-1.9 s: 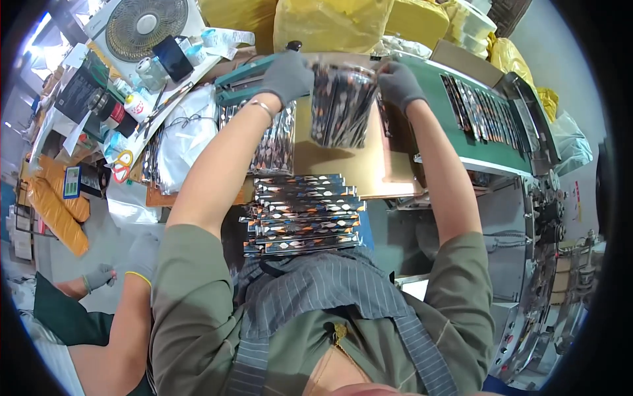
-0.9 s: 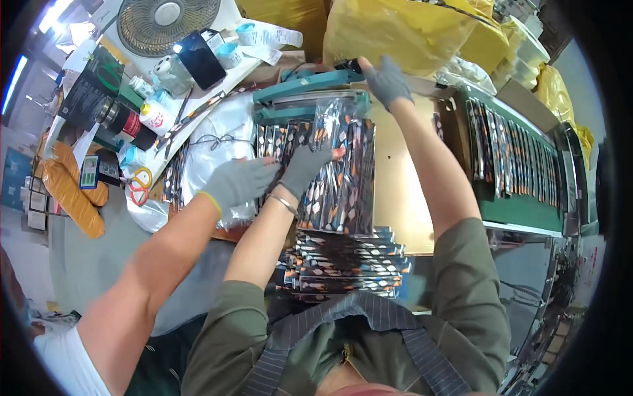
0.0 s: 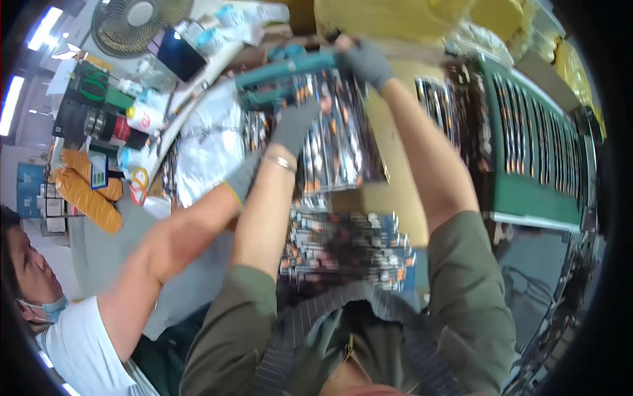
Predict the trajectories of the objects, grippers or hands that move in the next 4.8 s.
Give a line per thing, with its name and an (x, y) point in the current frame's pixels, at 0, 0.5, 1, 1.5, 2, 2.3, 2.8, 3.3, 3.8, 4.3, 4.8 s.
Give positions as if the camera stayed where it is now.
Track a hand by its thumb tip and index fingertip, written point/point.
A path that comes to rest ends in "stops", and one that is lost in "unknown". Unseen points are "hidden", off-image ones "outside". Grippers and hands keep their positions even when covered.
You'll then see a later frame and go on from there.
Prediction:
clear bag of wrapped chopsticks: (336, 134) (359, 192) (359, 192) (359, 192) (359, 192) (359, 192) (359, 192) (359, 192) hidden hidden hidden
handful of wrapped chopsticks: hidden (354, 237) (346, 230) (339, 219) (302, 190) (262, 177) (261, 196) hidden hidden hidden hidden
handful of wrapped chopsticks: hidden hidden hidden hidden (354, 242) (326, 221) (337, 188) (250, 182) (243, 178) hidden hidden
handful of wrapped chopsticks: hidden hidden hidden hidden hidden hidden hidden (323, 225) (327, 220) (278, 180) (272, 184)
left hand: (327, 100)/(321, 95) (336, 240)/(330, 217) (317, 259)/(317, 245) (334, 250)/(337, 249) (308, 230)/(315, 225) (259, 193)/(239, 185) (337, 228)/(344, 229) (268, 209)/(282, 208) (254, 206)/(266, 202) (249, 181)/(240, 175) (273, 219)/(270, 207)
right hand: (343, 53)/(356, 50) (376, 215)/(386, 194) (360, 236)/(353, 233) (373, 230)/(364, 220) (394, 200)/(385, 195) (352, 232)/(360, 214) (334, 199)/(314, 190) (357, 226)/(362, 214) (358, 225)/(361, 214) (303, 170)/(313, 163) (357, 239)/(358, 223)

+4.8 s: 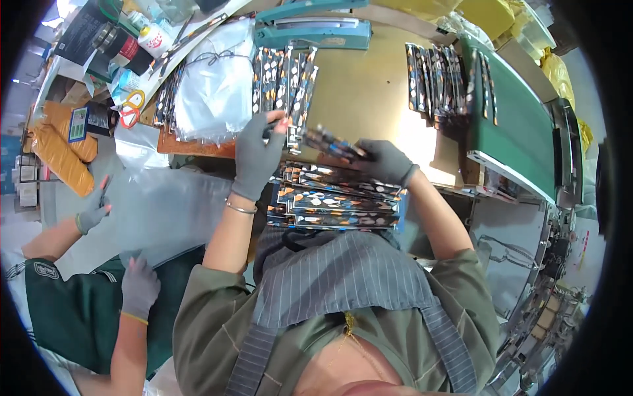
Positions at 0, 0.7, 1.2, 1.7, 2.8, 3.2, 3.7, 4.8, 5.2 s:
bundle of wrapped chopsticks: (435, 80) (435, 80) (435, 80) (435, 80) (435, 80) (435, 80) (431, 84) (423, 88) (377, 237)
handful of wrapped chopsticks: (334, 146) (305, 76) (281, 74) (283, 87) (283, 90) hidden hidden hidden hidden
handful of wrapped chopsticks: hidden hidden hidden hidden (333, 75) (327, 73) (332, 74) (362, 53) hidden
left hand: (285, 124)/(282, 116) (305, 111)/(310, 114) (284, 98)/(298, 101) (271, 97)/(259, 82) (331, 113)/(332, 116) (328, 109)/(318, 122) (341, 86)/(324, 64) (372, 83)/(404, 107) (378, 125)/(390, 135)
right hand: (357, 164)/(357, 152) (402, 78)/(385, 77) (351, 63)/(345, 71) (350, 65)/(345, 72) (362, 87)/(358, 94) (362, 71)/(357, 78) (428, 67)/(450, 62) (408, 98)/(423, 62) (349, 131)/(338, 127)

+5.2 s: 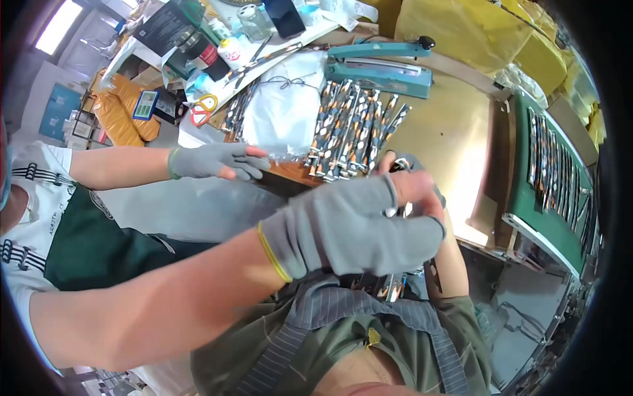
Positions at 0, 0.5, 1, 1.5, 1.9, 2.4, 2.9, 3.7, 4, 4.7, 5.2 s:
teal heat sealer: (379, 68) (379, 68) (379, 68) (379, 68) (379, 68) (379, 68) (379, 68) (379, 68) (379, 68) (360, 60) (371, 64)
bundle of wrapped chopsticks: (394, 279) (376, 236) (377, 241) (371, 244) (381, 259) (383, 246) (444, 123) (457, 149) (404, 155) (379, 119) (387, 140)
clear plastic bag: hidden hidden (274, 119) (359, 140) (349, 146) (387, 213) (439, 118) (456, 143) (405, 151) (379, 117) (388, 137)
left hand: (407, 180)/(415, 191) (270, 117)/(266, 115) (281, 137)/(270, 138) (359, 153)/(356, 156) (331, 91)/(327, 108) (359, 251)/(342, 249) (404, 101)/(399, 108) (486, 101)/(483, 82) (415, 129)/(407, 125) (372, 86)/(373, 89) (397, 114)/(376, 89)
right hand: (388, 178)/(380, 173) (391, 166)/(388, 169) (390, 170)/(384, 173) (377, 171)/(367, 160) (393, 182)/(383, 162) (393, 246)/(396, 209) (494, 133)/(498, 125) (488, 122)/(486, 114) (435, 74)/(445, 72) (407, 53)/(409, 54) (433, 206)/(434, 205)

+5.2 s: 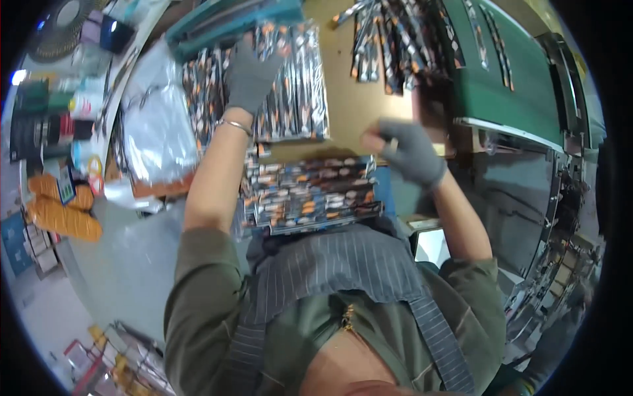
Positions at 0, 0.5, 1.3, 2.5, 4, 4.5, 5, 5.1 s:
bundle of wrapped chopsticks: (289, 85) (298, 67) (298, 67) (298, 67) (298, 67) (298, 67) hidden hidden
clear plastic bag: (289, 81) (298, 65) (298, 65) (298, 65) (298, 65) (298, 65) hidden hidden
bundle of wrapped chopsticks: (398, 42) (398, 42) (398, 42) (388, 43) (297, 204) (316, 208) (329, 96) (310, 68)
clear plastic bag: hidden hidden hidden hidden (165, 132) (297, 101) (328, 70) (310, 61)
handful of wrapped chopsticks: (321, 170) (307, 147) (270, 93) hidden hidden hidden hidden hidden
left hand: (286, 53)/(251, 37) (217, 192)/(211, 178) (254, 115)/(265, 119) (387, 16)/(384, 35) (111, 119)/(127, 118) (278, 91)/(274, 108) (299, 116)/(277, 131) (262, 72)/(239, 86)
right hand: (368, 144)/(371, 140) (338, 183)/(338, 167) (284, 126)/(282, 140) (390, 23)/(388, 38) (252, 135)/(237, 123) (277, 140)/(255, 121) (327, 117)/(325, 95) (426, 38)/(419, 51)

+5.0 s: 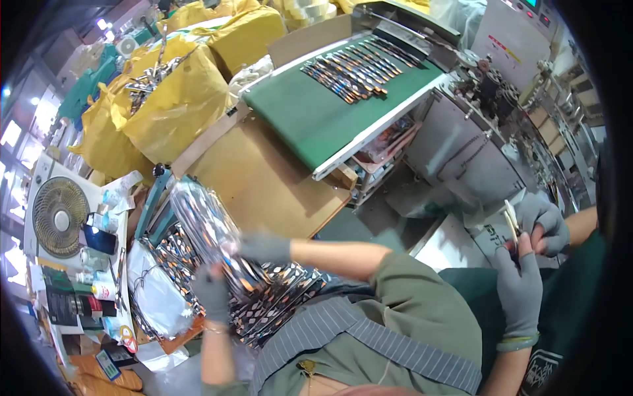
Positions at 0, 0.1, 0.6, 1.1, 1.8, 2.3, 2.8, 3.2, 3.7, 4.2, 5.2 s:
bundle of wrapped chopsticks: (224, 243) (210, 232) (201, 238) (197, 230) stops
clear plastic bag: (213, 230) (208, 229) (200, 233) (196, 228) stops
handful of wrapped chopsticks: hidden hidden hidden (313, 83) (244, 221) (257, 226) (247, 239) (242, 264) (250, 259) (266, 244) (264, 130)
left hand: (217, 264)/(215, 279) (189, 251)/(184, 265) (206, 285)/(201, 289) (195, 319)/(196, 319) (242, 216)/(255, 212) (236, 209)/(251, 207) (243, 229)/(247, 223) (237, 249)/(242, 244) (242, 248)/(247, 243) (263, 231)/(267, 226) (227, 195)/(236, 199)
right hand: (231, 255)/(230, 241) (241, 164)/(252, 170) (155, 203)/(157, 211) (315, 85)/(319, 84) (258, 234)/(260, 238) (266, 213)/(261, 218) (404, 144)/(405, 131) (520, 169)/(528, 179) (576, 171)/(584, 173) (430, 198)/(422, 197) (272, 147)/(268, 156)

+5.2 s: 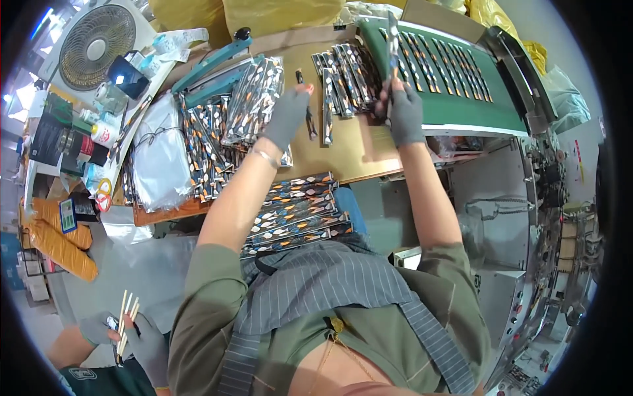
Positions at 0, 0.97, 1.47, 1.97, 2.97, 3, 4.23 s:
bundle of wrapped chopsticks: (346, 81) (346, 81) (346, 81) (346, 81) (337, 55) (340, 58) (341, 125)
left hand: (314, 90)/(316, 100) (319, 199)/(322, 223) (292, 181)/(299, 184) outside (341, 87)/(323, 68) (342, 92)/(323, 66) (322, 127)/(329, 95)
right hand: (390, 79)/(379, 84) (365, 152)/(357, 157) (543, 212)/(545, 211) (501, 175)/(510, 162) (339, 82)/(329, 68) (339, 86)/(330, 67) (351, 125)/(340, 88)

